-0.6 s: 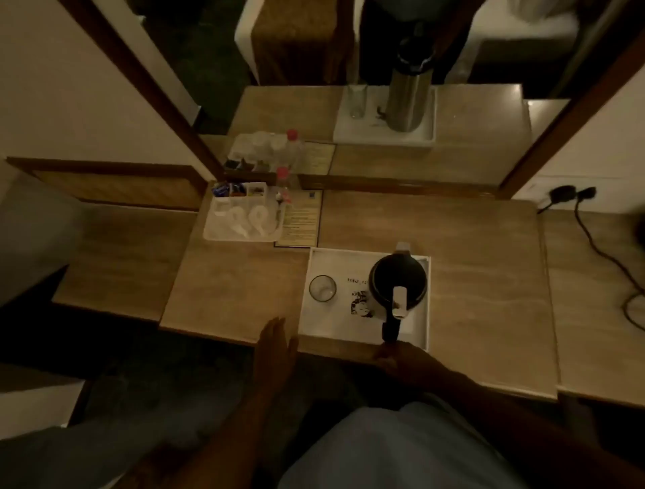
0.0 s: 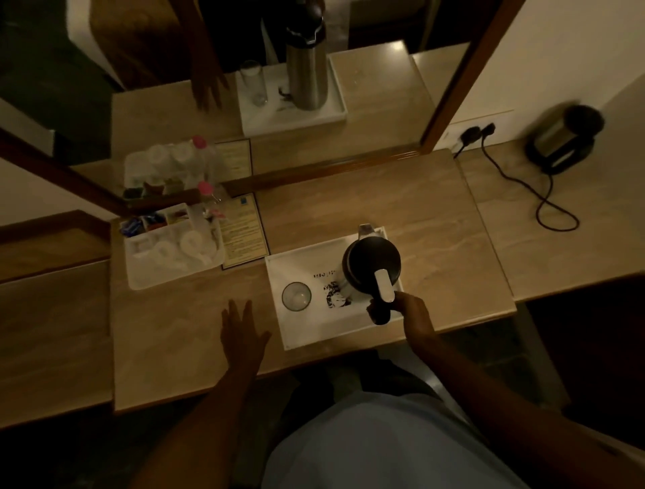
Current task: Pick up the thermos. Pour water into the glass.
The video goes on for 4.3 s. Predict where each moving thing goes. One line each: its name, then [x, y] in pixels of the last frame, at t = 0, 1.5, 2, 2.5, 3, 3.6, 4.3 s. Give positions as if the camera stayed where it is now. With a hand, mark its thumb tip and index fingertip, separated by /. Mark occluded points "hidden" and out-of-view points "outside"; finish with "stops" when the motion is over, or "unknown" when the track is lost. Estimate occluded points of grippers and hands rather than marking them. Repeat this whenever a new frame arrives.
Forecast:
steel thermos with black lid: [369, 270] [337, 302] [340, 301] [346, 299] stops
right hand: [392, 299]/[374, 303] [348, 287]/[373, 318] [335, 283]/[353, 309] [335, 281]/[354, 303] [327, 278]/[348, 298] [324, 279]/[344, 299] [321, 279]/[342, 300]

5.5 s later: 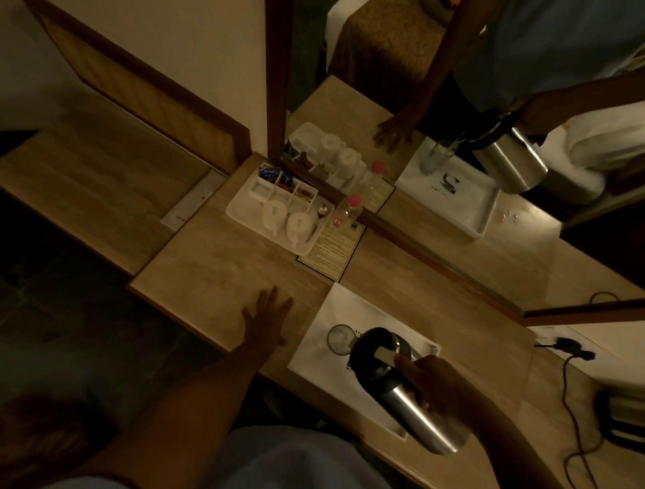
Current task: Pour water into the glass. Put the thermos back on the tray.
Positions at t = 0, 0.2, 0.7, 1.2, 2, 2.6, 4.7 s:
steel thermos with black lid: [406, 390] [405, 389] [405, 389] [404, 389] [404, 387] [398, 385] [426, 378]
right hand: [398, 355]/[403, 392] [398, 354]/[405, 390] [396, 354]/[403, 391] [396, 355]/[402, 391] [394, 355]/[399, 390] [388, 352]/[410, 389] [447, 419]/[424, 425]

